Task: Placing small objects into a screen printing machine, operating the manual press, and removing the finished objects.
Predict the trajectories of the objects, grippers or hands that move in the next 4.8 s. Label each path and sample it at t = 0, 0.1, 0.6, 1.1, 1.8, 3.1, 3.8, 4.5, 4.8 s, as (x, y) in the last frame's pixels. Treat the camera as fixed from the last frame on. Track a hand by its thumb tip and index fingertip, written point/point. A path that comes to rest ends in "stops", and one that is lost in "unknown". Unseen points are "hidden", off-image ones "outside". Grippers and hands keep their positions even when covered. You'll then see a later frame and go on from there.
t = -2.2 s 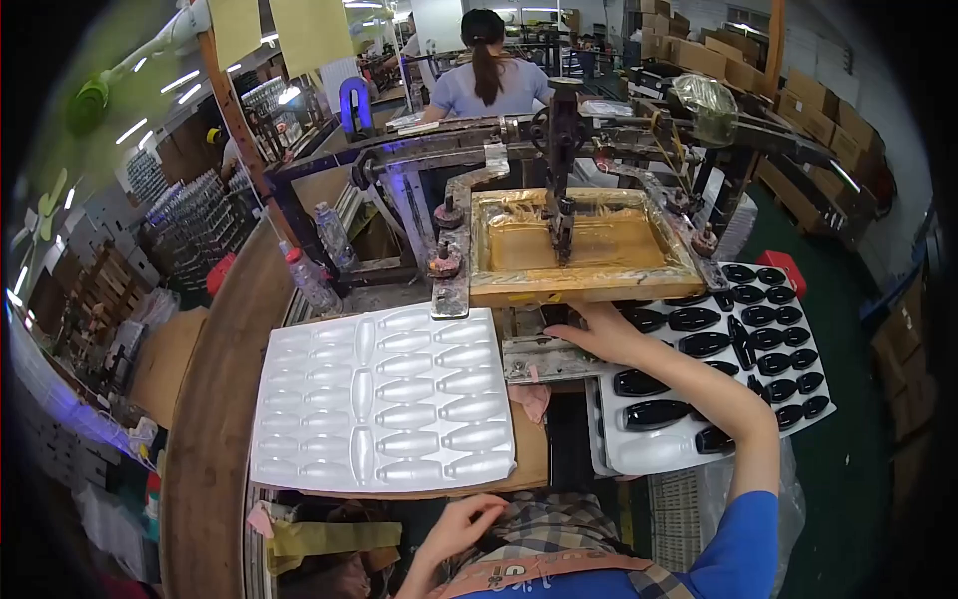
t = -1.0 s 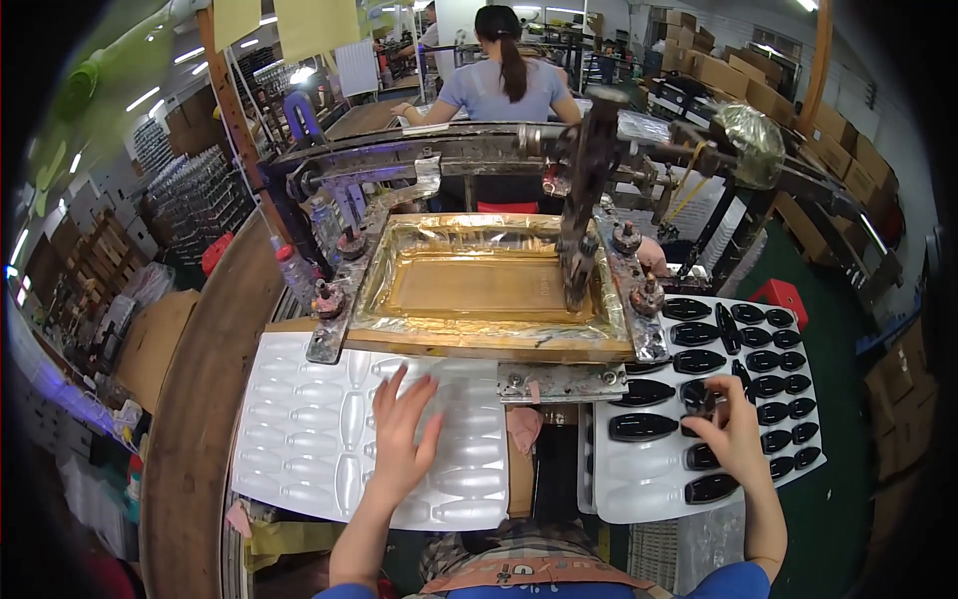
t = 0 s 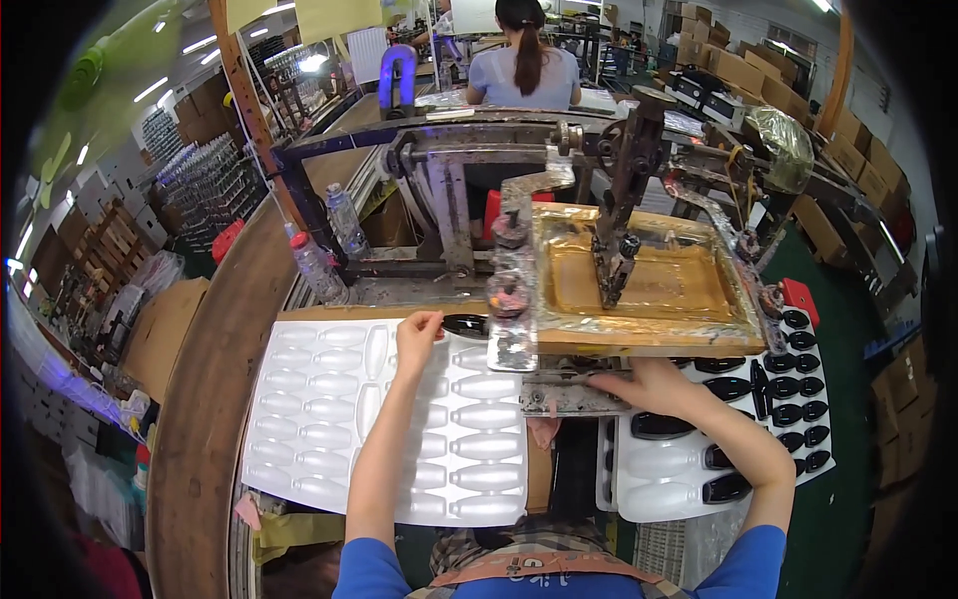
glossy black bottle: (465, 325) (479, 324) hidden hidden (482, 334) stops
glossy black bottle: (660, 425) (660, 425) (663, 421) hidden hidden (470, 360) (487, 388) stops
glossy black bottle: (662, 392) (662, 392) (662, 392) (662, 392) (657, 393) hidden hidden (462, 370) (483, 408)
left hand: (439, 313)/(441, 318) (450, 312)/(450, 318) (448, 324)/(441, 322) (499, 277)/(498, 274) (455, 337)/(454, 347) (436, 350)/(438, 353) (461, 351)/(454, 343) (423, 355)/(428, 352) (450, 401)/(450, 399)
right hand: (599, 379)/(607, 350) (640, 365)/(646, 340) (670, 440)/(678, 405) (663, 370)/(674, 324) (670, 391)/(671, 365) (637, 353)/(637, 333) (680, 379)/(691, 344) (619, 367)/(620, 336) (663, 351)/(660, 329)

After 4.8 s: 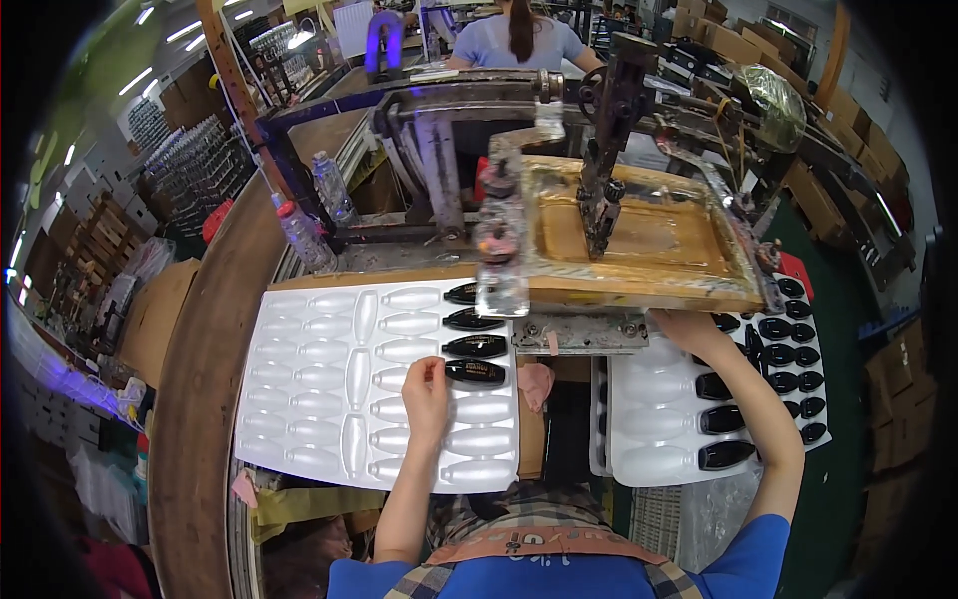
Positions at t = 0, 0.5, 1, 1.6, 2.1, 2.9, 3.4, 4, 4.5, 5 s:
glossy black bottle: (726, 454) (726, 454) (726, 454) (726, 454) (726, 454) (726, 454) (726, 454) (740, 433) (659, 318) (629, 316)
left hand: (441, 365)/(442, 363) (458, 334)/(455, 319) (472, 244)/(478, 235) (439, 393)/(441, 402) (442, 398)/(436, 405) (481, 239)/(481, 232) (383, 277)/(384, 293) (386, 283)/(375, 272) (500, 232)/(498, 220) (372, 292)/(376, 292)
right hand: (658, 313)/(654, 291) (671, 313)/(677, 281) (585, 327)/(590, 284) (671, 307)/(669, 289) (669, 274)/(660, 249) (602, 328)/(606, 294) (653, 349)/(656, 317) (732, 452)/(750, 424) (630, 319)/(643, 267) (664, 344)/(674, 300)

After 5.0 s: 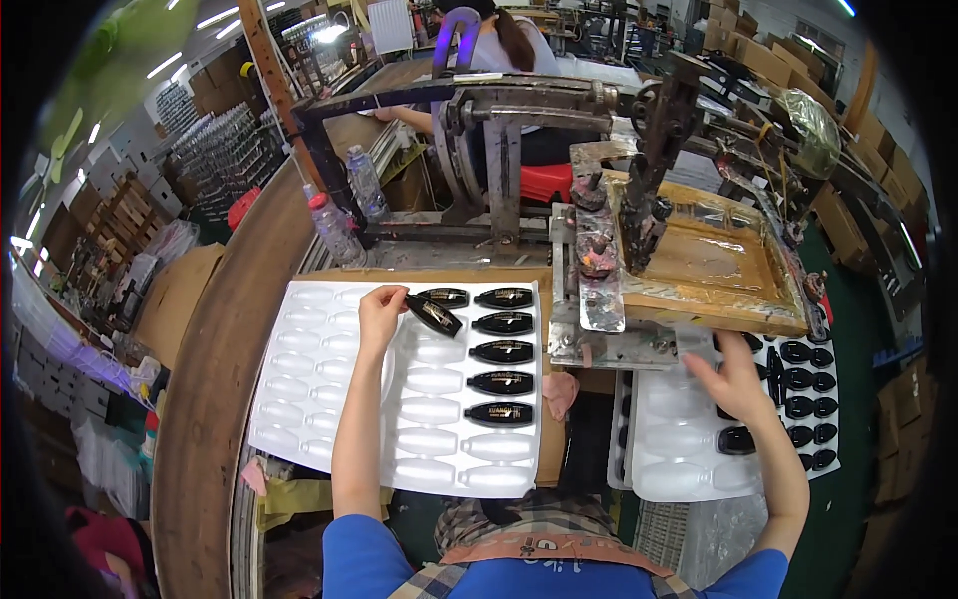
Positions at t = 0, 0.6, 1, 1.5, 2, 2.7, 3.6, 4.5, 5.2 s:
glossy black bottle: (661, 332) (627, 329) (605, 326) (426, 326) (429, 353) (436, 337) stops
glossy black bottle: (735, 440) (743, 438) (672, 343) hidden hidden hidden (609, 330) (545, 343) (492, 353)
glossy black bottle: (726, 409) (726, 409) (726, 409) (726, 409) (726, 409) hidden hidden (755, 386) hidden
left hand: (402, 289)/(406, 290) (419, 302)/(416, 294) (512, 259)/(516, 249) (388, 314)/(385, 305) (399, 353)/(392, 342) (457, 489)/(462, 435) (488, 463)/(480, 421) (509, 307)/(508, 299) (451, 332)/(454, 329)
right hand: (691, 361)/(703, 318) (748, 457)/(761, 424) (699, 351)/(702, 314) (682, 335)/(698, 304) (680, 330)/(684, 306) (632, 324)/(641, 295) (634, 348)/(637, 331) (751, 416)/(763, 381) (615, 349)/(625, 324)

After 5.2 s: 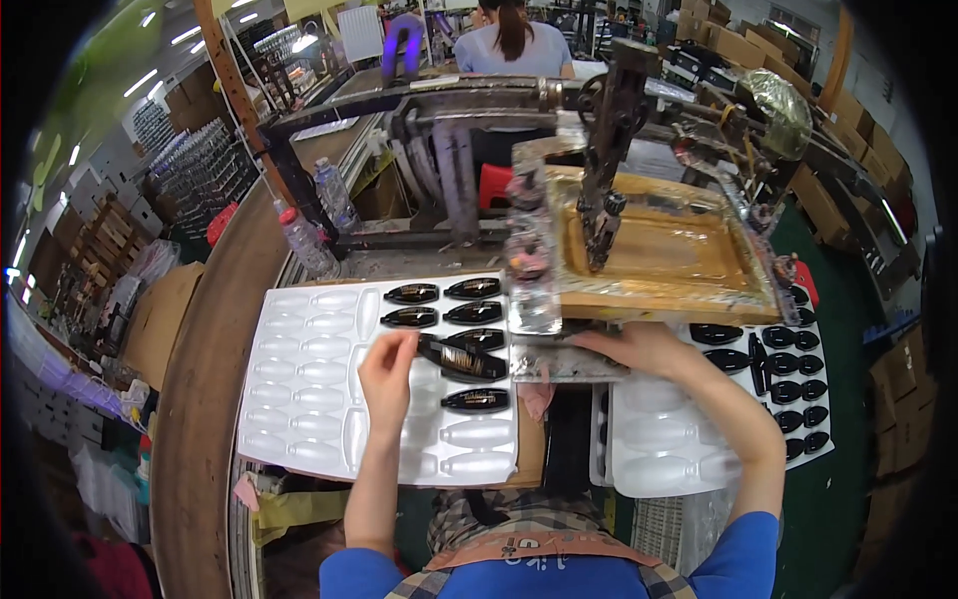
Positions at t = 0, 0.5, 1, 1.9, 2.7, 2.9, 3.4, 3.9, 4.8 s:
glossy black bottle: (457, 356) (472, 431) (455, 430) stops
glossy black bottle: hidden hidden (566, 323) (467, 456) (452, 463) stops
glossy black bottle: (726, 359) (710, 362) (708, 325) hidden hidden (565, 323) (417, 314) (405, 369) (400, 374)
glossy black bottle: (714, 334) (714, 334) (711, 330) (704, 323) (729, 319) (700, 335) (563, 326) stops
left hand: (415, 339)/(418, 336) (441, 433)/(437, 430) (513, 296)/(514, 280) (434, 450)/(437, 455) (448, 371)/(443, 360) (508, 288)/(507, 278) (398, 301)/(401, 295) (373, 365)/(371, 367) (486, 261)/(487, 249)
right hand: (582, 344)/(593, 317) (718, 379)/(726, 337) (701, 345)/(716, 305) (688, 320)/(693, 297) (720, 343)/(732, 310) (689, 358)/(701, 313) (573, 335)/(583, 297) (698, 313)/(700, 292) (632, 334)/(638, 283)

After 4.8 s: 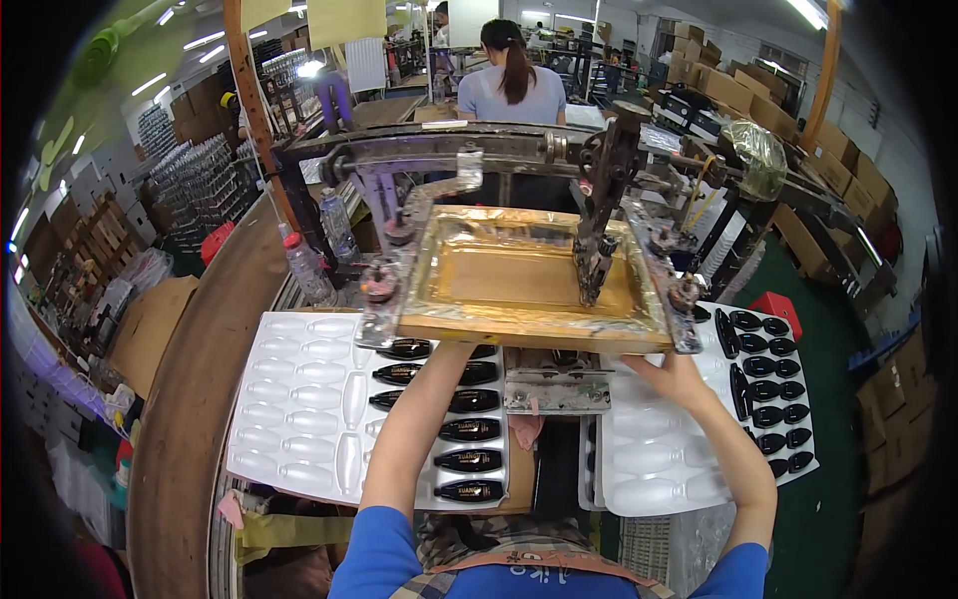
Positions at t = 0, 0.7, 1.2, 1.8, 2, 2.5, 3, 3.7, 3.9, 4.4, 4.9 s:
glossy black bottle: (564, 358) (400, 422) (402, 417) (407, 408) stops
glossy black bottle: (654, 359) hidden hidden (458, 348) (388, 428) (391, 456) (398, 457) (404, 440) stops
glossy black bottle: hidden hidden (697, 312) (573, 365) hidden hidden hidden hidden (426, 394) (397, 483) (398, 488)
glossy black bottle: (726, 332) hidden hidden hidden hidden hidden (728, 315) (585, 360) (569, 361) hidden hidden
left hand: (490, 298)/(491, 286) (364, 422)/(363, 419) (443, 360)/(439, 348) (424, 317)/(429, 310) (353, 401)/(357, 398) (356, 441)/(359, 449) (371, 426)/(364, 431) (468, 288)/(473, 275) (387, 370)/(393, 368) (361, 470)/(364, 485) (355, 471)/(350, 488)
right hand: (622, 367)/(628, 321) (684, 338)/(686, 317) (692, 336)/(698, 306) (565, 370)/(577, 341) (601, 372)/(612, 342) (722, 339)/(725, 322) (725, 327)/(732, 303) (579, 370)/(589, 332) (570, 378)/(580, 347) (706, 378)/(715, 342) (746, 379)/(756, 346)

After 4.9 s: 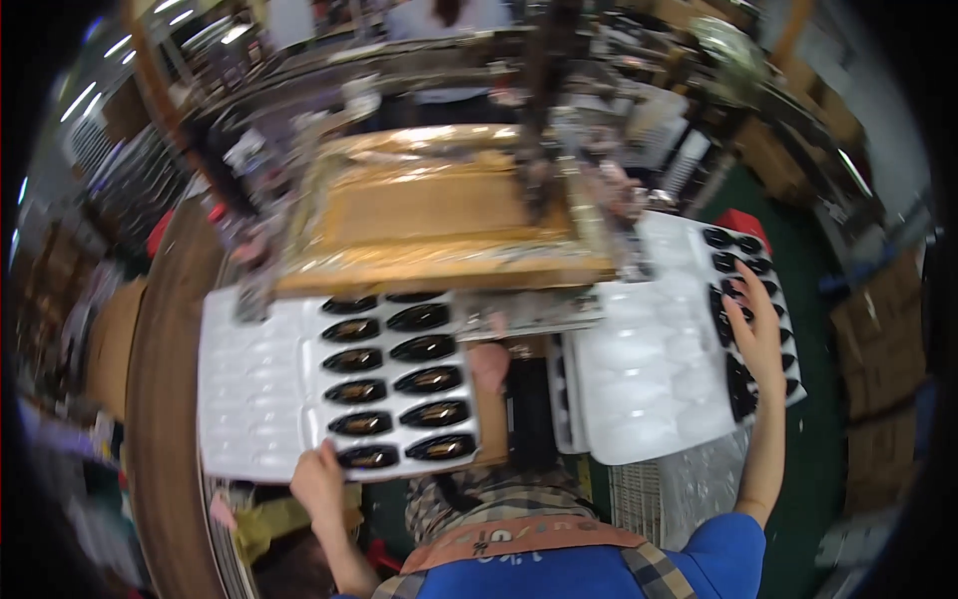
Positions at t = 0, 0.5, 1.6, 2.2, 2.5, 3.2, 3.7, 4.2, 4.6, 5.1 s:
glossy black bottle: (721, 317) (727, 292) hidden hidden hidden hidden (281, 358) (292, 364) (315, 362) (315, 362)
glossy black bottle: (718, 238) (718, 238) (718, 238) (718, 238) (723, 238) (638, 261) (523, 292) hidden hidden hidden
left hand: (322, 444)/(322, 463) (434, 281)/(430, 260) (273, 306)/(272, 303) (301, 328)/(289, 317) (362, 292)/(353, 279) (359, 239)/(361, 229) (254, 366)/(258, 369) (296, 389)/(293, 397) (296, 399)/(285, 398) (434, 273)/(430, 255)
right hand: (732, 305)/(741, 269) (724, 311)/(734, 278) (639, 306)/(644, 272) (689, 285)/(697, 253) (707, 233)/(728, 223) (566, 302)/(564, 255) (559, 313)/(570, 259) (698, 314)/(712, 270) (734, 334)/(747, 300) (783, 384)/(791, 381)

